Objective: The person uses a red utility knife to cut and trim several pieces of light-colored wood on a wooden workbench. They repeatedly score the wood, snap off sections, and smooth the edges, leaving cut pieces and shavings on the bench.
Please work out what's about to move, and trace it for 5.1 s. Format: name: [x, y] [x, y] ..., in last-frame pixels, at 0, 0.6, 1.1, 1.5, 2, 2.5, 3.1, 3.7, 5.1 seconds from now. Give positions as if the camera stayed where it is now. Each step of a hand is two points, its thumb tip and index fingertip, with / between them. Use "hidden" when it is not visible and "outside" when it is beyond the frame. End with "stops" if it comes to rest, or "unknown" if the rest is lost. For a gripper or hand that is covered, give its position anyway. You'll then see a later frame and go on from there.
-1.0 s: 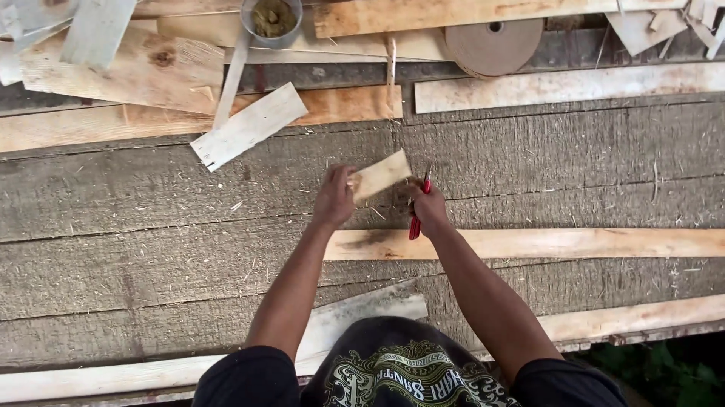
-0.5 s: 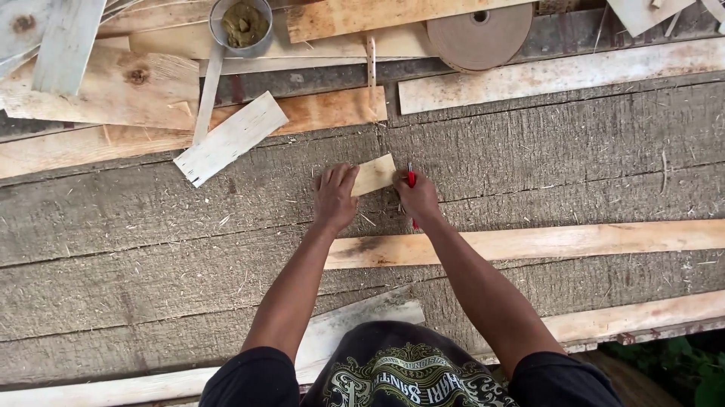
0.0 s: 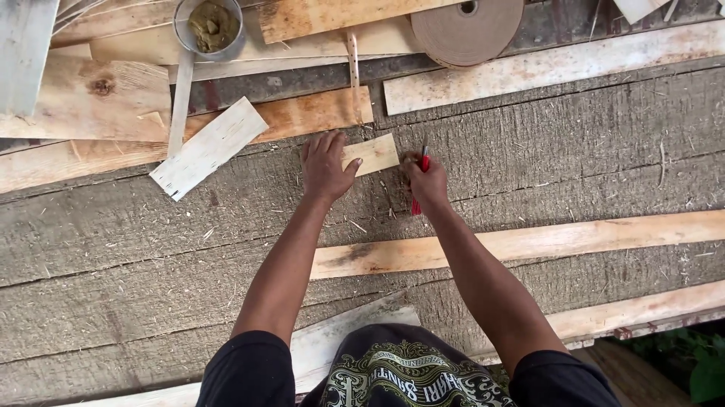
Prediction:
small light wood veneer piece: [365, 157] [364, 158] [365, 158] [370, 107] [368, 102] [369, 145] [372, 144] [362, 148] [363, 143]
red utility knife: [420, 181] [423, 152] [427, 156] [431, 157] [429, 155] [430, 158] [425, 163] stops
thin perforated tape strip: [353, 68] [353, 68] [353, 68] [353, 68] [353, 68] [353, 68] [353, 68] [349, 67] [304, 70]
left hand: [358, 164]/[345, 136] [358, 161]/[344, 132] [363, 176]/[352, 141] [363, 129]/[353, 91] [365, 124]/[357, 90] [367, 162]/[358, 126] [368, 164]/[368, 126] [366, 122]/[355, 104] [370, 160]/[365, 133]
right hand: [409, 161]/[409, 156] [412, 138]/[424, 124] [417, 144]/[417, 135] [425, 144]/[424, 136] [423, 142]/[423, 135] [423, 141]/[421, 136] [416, 152]/[415, 148] stops

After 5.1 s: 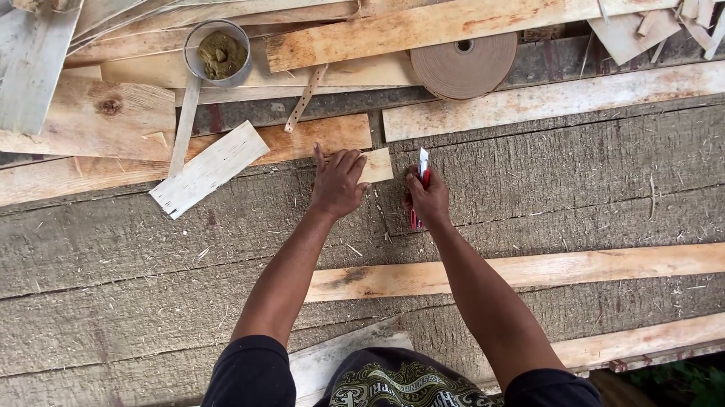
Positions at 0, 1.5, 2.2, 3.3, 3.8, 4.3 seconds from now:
red utility knife: [420, 189] [385, 194] stops
right hand: [411, 176]/[412, 173] [376, 179]/[382, 182] [374, 173]/[380, 177] [372, 173]/[378, 175] stops

